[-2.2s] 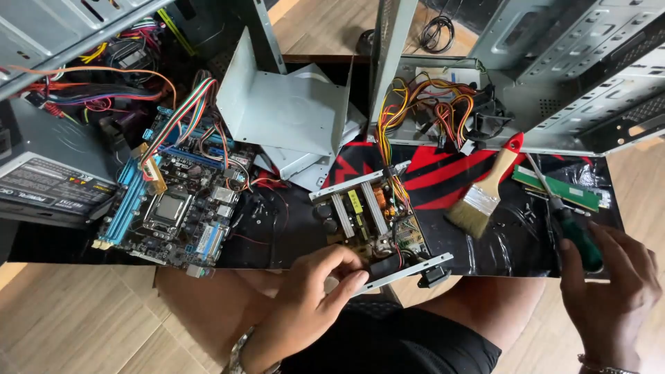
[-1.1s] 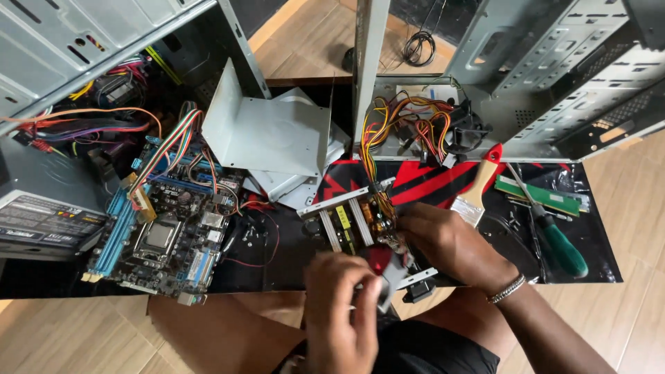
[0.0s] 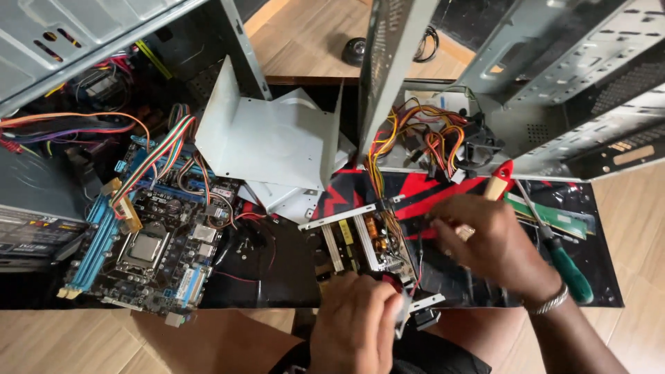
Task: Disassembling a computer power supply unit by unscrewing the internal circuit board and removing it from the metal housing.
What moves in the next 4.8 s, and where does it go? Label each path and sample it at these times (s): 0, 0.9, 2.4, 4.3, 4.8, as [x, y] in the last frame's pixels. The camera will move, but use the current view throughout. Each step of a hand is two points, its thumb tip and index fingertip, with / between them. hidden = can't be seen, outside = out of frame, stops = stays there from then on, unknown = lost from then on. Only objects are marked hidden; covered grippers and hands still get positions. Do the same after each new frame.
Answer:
green-handled screwdriver: [556, 252] [556, 252] [556, 252] [555, 252] [556, 302]
open power supply unit with circuit board: [366, 260] [377, 286] [368, 271] [358, 266] [356, 261]
small black fan with red blades: [389, 286] [412, 317] [441, 198] stops
left hand: [396, 295]/[390, 299] [344, 322]/[360, 310] [350, 342]/[345, 339] [314, 313]/[315, 283] [302, 295]/[318, 282]
right hand: [438, 222]/[431, 219] [456, 329]/[447, 300] [408, 337]/[434, 318] [546, 267]/[571, 257] unknown

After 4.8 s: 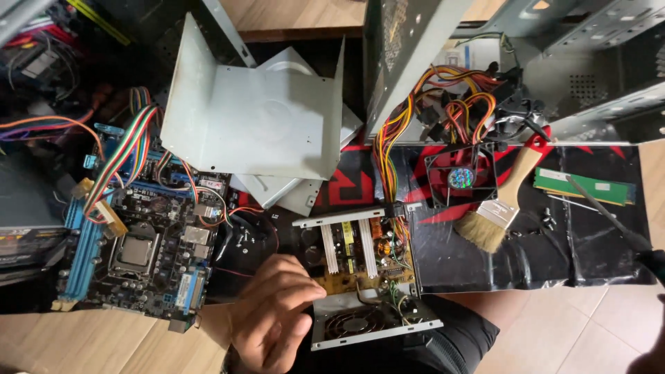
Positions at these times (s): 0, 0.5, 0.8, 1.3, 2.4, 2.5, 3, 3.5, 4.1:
green-handled screwdriver: [581, 285] [580, 347] [505, 335] [474, 327] [441, 355] [455, 357] [482, 349] [473, 351] [481, 329]
open power supply unit with circuit board: [364, 275] [371, 277] [365, 277] [362, 272] [356, 260] stops
left hand: [303, 324]/[322, 296] [415, 334]/[415, 302] outside/[400, 316] [397, 341]/[387, 304] [430, 363]/[448, 302] [445, 359]/[482, 300] [481, 366]/[491, 330] [482, 370]/[489, 311] [474, 349]/[460, 315]

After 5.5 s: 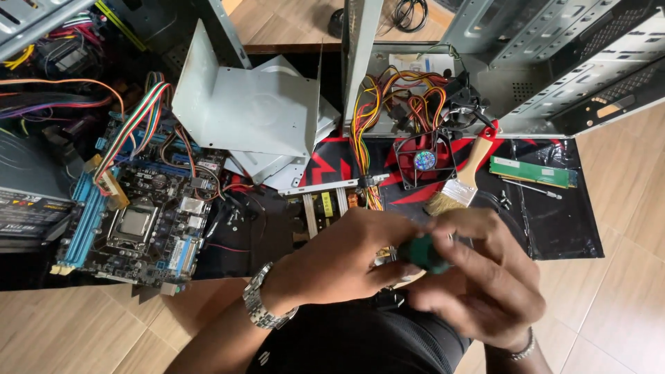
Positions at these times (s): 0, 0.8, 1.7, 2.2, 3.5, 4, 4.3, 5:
green-handled screwdriver: [420, 252] [360, 222] [351, 212] [402, 183] [391, 162] [402, 164] [407, 152] [418, 156]
left hand: [424, 277]/[433, 245] [396, 245]/[396, 232] [379, 222]/[385, 208] [408, 198]/[419, 177] [391, 192]/[383, 191] [399, 181]/[391, 169] [406, 174]/[396, 169] [424, 185]/[417, 168]
right hand: [431, 284]/[444, 240] [407, 255]/[405, 235] [514, 227]/[516, 220] [513, 226]/[509, 227] [382, 175]/[395, 135] [406, 170]/[402, 124] [402, 165]/[407, 107] [434, 175]/[416, 121]

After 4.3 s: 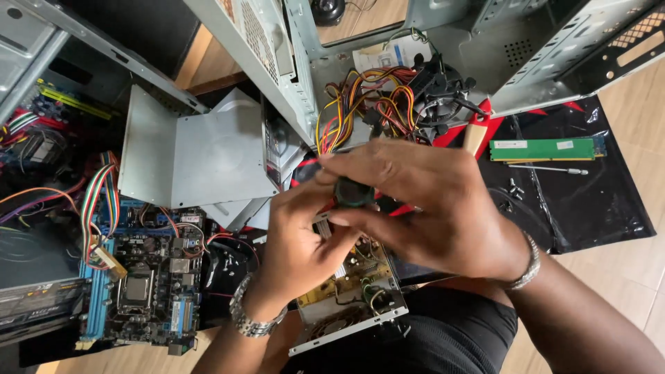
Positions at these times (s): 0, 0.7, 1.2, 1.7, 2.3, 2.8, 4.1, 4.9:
green-handled screwdriver: [352, 194] [360, 202] [359, 209] [357, 202] [357, 194] [358, 195] [332, 196] [240, 316]
left hand: [367, 208]/[356, 205] [383, 223]/[375, 203] [384, 224]/[365, 207] [377, 209]/[356, 204] [380, 207]/[352, 200] [378, 202]/[356, 199] [380, 210]/[355, 201] [297, 314]/[271, 294]
right hand: [336, 224]/[324, 161] [360, 243]/[335, 177] [361, 237]/[344, 192] [355, 225]/[341, 172] [354, 236]/[341, 169] [351, 225]/[355, 157] [410, 202]/[409, 158] [488, 239]/[489, 234]

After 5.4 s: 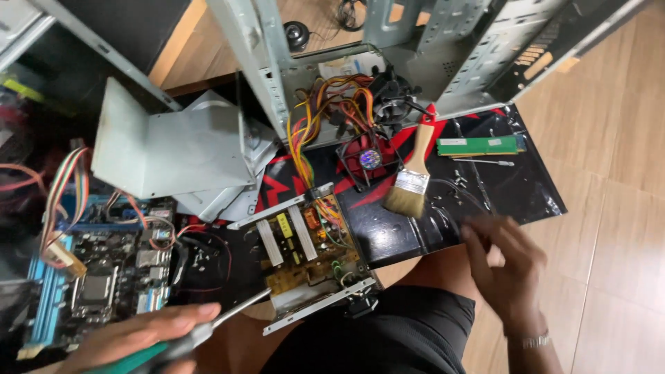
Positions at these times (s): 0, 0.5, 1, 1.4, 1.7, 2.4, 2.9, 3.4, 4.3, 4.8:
green-handled screwdriver: [177, 343] [182, 350] [223, 322] [267, 297] [280, 290] [322, 283] [309, 276] [306, 278] [305, 277] [302, 269]
open power supply unit with circuit board: [306, 255] [295, 254] [322, 244] [340, 232] [342, 227] [334, 211] stops
left hand: [158, 353]/[185, 322] [223, 337]/[202, 325] [261, 319]/[243, 293] [298, 304]/[281, 273] [295, 293]/[295, 267] [325, 298]/[337, 267] [328, 302]/[323, 266] [327, 292]/[317, 256] [329, 292]/[324, 265] [328, 289]/[317, 269]
right hand: [464, 230]/[463, 226] [284, 352]/[285, 320] [341, 302]/[331, 289] [355, 283]/[348, 275] [355, 281]/[346, 272] [300, 311]/[317, 276] [301, 312]/[294, 263] [303, 308]/[295, 263] [309, 305]/[291, 272] [301, 306]/[290, 270]

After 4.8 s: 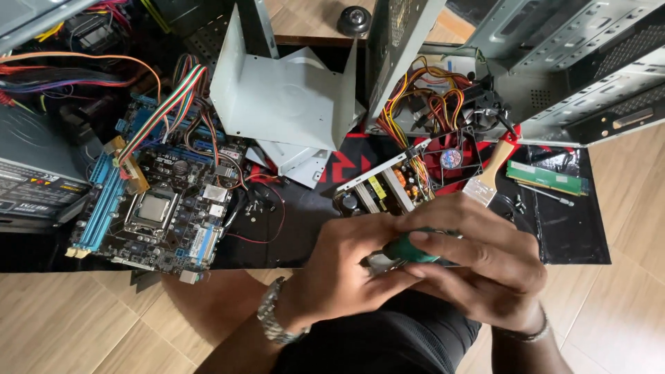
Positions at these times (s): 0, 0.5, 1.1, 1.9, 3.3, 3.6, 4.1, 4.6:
green-handled screwdriver: [409, 248] [407, 255] [409, 266] [404, 235] [296, 262] [324, 196] [336, 192] [324, 210]
open power supply unit with circuit board: [391, 197] [391, 197] [391, 197] [391, 197] [391, 197] [391, 197] [391, 197] [406, 224]
left hand: [425, 274]/[411, 253] [424, 284]/[410, 246] [418, 280]/[418, 247] [415, 266]/[410, 226] [336, 275]/[317, 246] [345, 219]/[341, 200] [349, 208]/[345, 190] [327, 231]/[321, 224]
right hand: [412, 282]/[412, 246] [400, 288]/[412, 246] [422, 284]/[413, 251] [415, 262]/[421, 212] [494, 257]/[491, 256] [530, 223]/[530, 219] [481, 285]/[503, 253] [453, 263]/[470, 246]

